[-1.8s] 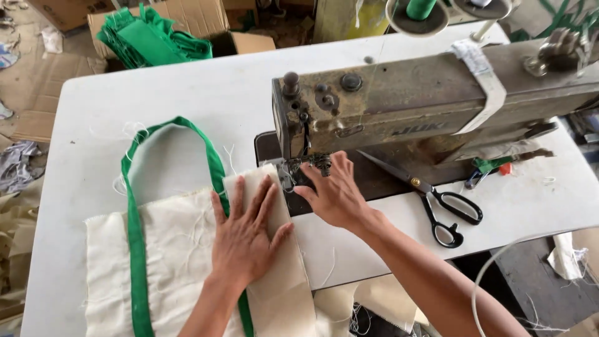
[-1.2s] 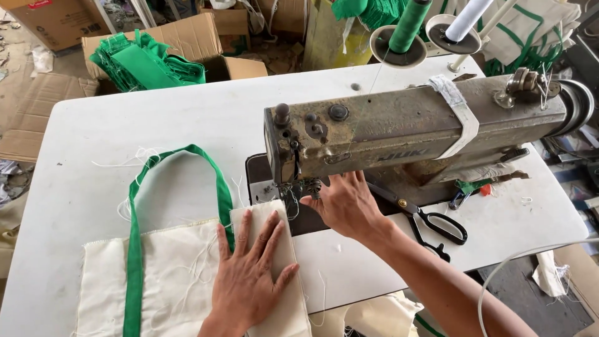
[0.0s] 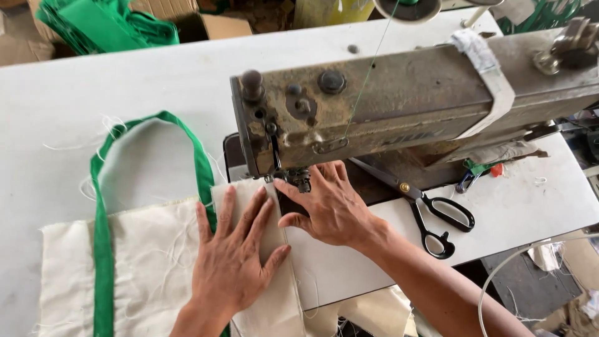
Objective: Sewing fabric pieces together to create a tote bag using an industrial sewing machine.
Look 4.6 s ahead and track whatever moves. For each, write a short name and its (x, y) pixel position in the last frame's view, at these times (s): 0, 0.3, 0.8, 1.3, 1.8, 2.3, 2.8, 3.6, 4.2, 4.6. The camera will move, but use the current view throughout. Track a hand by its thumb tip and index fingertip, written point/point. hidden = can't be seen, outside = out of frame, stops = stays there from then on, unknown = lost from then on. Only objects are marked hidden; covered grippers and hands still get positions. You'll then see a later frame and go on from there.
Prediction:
cream tote bag with green handles: (168, 286) (171, 280) (169, 272) (166, 285) (173, 284) (177, 276) (174, 279) (175, 281) (161, 271) (163, 269)
left hand: (289, 248)/(271, 196) (289, 245)/(271, 193) (287, 244)/(271, 196) (286, 243)/(271, 195) (287, 241)/(273, 192) (292, 246)/(277, 198) (291, 249)/(277, 199) (286, 235)/(273, 189) stops
right hand: (283, 225)/(276, 180) (282, 210)/(315, 193) (275, 230)/(291, 186) (464, 187)/(490, 150) (454, 201)/(489, 158) (453, 199)/(491, 157) (454, 200)/(489, 157) (416, 205)/(424, 186) (318, 172)/(319, 176) (327, 186)/(327, 195)

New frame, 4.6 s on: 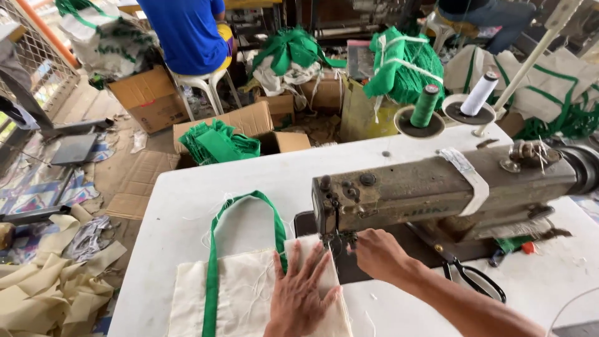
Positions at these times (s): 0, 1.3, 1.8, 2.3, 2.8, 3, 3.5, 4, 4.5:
cream tote bag with green handles: (255, 304) (281, 335) (283, 331) (284, 332) (284, 332) (283, 332) (279, 329) (278, 326) outside
left hand: (342, 291)/(329, 253) outside/(344, 335) outside outside outside outside outside outside outside
right hand: (372, 257)/(373, 265) outside outside outside outside outside outside outside outside

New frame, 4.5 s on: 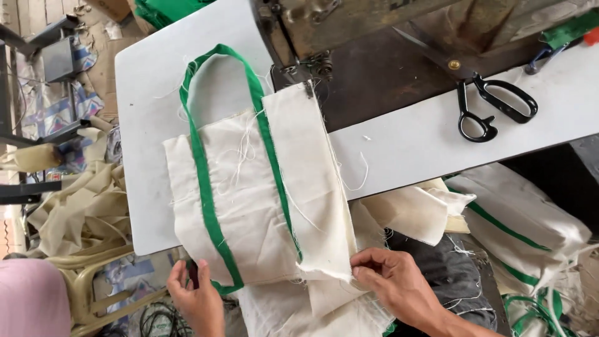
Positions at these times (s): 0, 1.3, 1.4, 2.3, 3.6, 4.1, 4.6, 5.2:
cream tote bag with green handles: (253, 195) (253, 183) (254, 189) (244, 192) (229, 205) (232, 200) stops
left hand: (200, 259)/(184, 263) (349, 293)/(310, 286) (368, 288)/(333, 294) (317, 281)/(329, 287) (301, 278)/(280, 272) (288, 283)/(296, 284) (280, 284)/(293, 283) (291, 278)/(301, 283)
right hand: (355, 270)/(348, 274) (359, 262)/(345, 271) (354, 265)/(345, 271) (338, 275)/(333, 282) (299, 279)/(296, 291) outside (545, 241)/(571, 237) (296, 269)/(287, 272)

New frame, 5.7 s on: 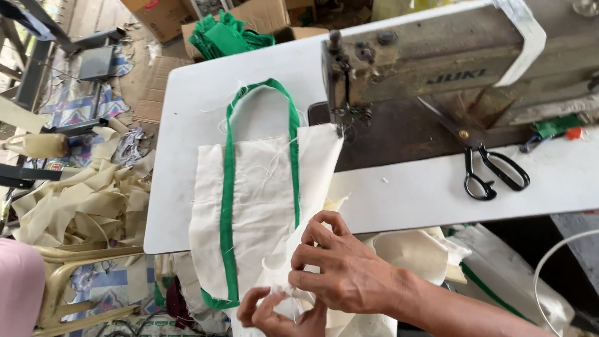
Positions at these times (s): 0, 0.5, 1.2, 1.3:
left hand: (313, 275)/(281, 296) (272, 298)/(286, 286) (274, 296)/(286, 289) (281, 298)/(297, 277)
right hand: (304, 261)/(299, 278) (291, 270)/(286, 284) (302, 269)/(292, 293) (302, 270)/(296, 293)

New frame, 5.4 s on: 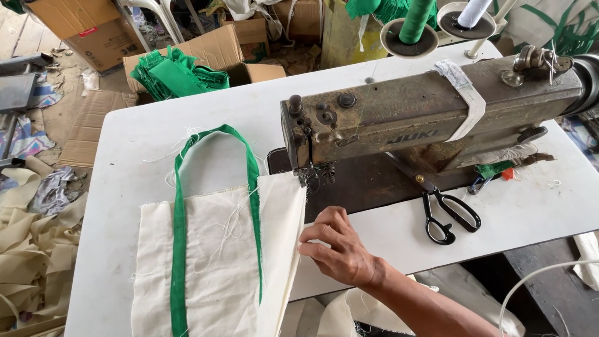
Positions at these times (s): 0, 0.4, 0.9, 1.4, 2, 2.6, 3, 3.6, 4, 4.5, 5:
cream tote bag with green handles: (221, 267) (219, 265) (223, 264) (227, 259) (226, 247) (221, 226) (220, 211) (219, 222) (219, 224) (222, 222) (230, 221)
right hand: (305, 241)/(302, 249) (300, 239)/(282, 241) (308, 254)/(306, 254) (323, 247)/(317, 258) (319, 254)/(320, 262) (309, 218)/(307, 224) (309, 201)/(306, 207) (307, 190)/(305, 189) (311, 189)/(310, 193) (333, 205)/(322, 204) (329, 209)/(322, 201)

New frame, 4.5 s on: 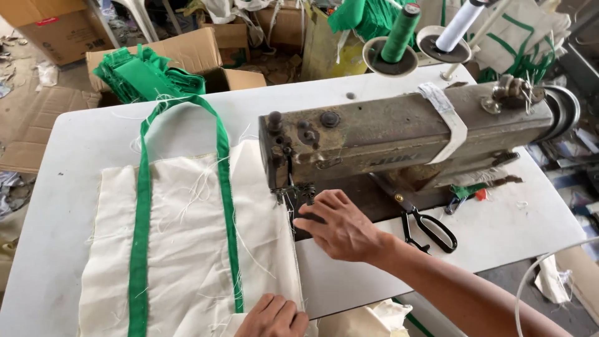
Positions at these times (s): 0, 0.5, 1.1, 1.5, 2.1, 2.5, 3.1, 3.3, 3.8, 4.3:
cream tote bag with green handles: (187, 243) (197, 241) (194, 236) (195, 235) (196, 233) (197, 233) (196, 224) (199, 220) (204, 213) (205, 212)
left hand: (292, 309)/(290, 327) (287, 307)/(288, 325) (289, 313)/(288, 319) (290, 312)/(291, 325) (286, 313)/(288, 327) (287, 311)/(287, 330) (283, 302)/(281, 318) (285, 295)/(283, 312) (283, 286)/(281, 303) (288, 288)/(287, 303)
right hand: (311, 224)/(299, 223) (307, 230)/(299, 220) (303, 237)/(300, 220) (306, 247)/(300, 223) (309, 249)/(300, 221) (306, 252)/(298, 218) (298, 245)/(289, 211) (295, 239)/(292, 207) (303, 229)/(307, 209) (303, 260)/(294, 218)

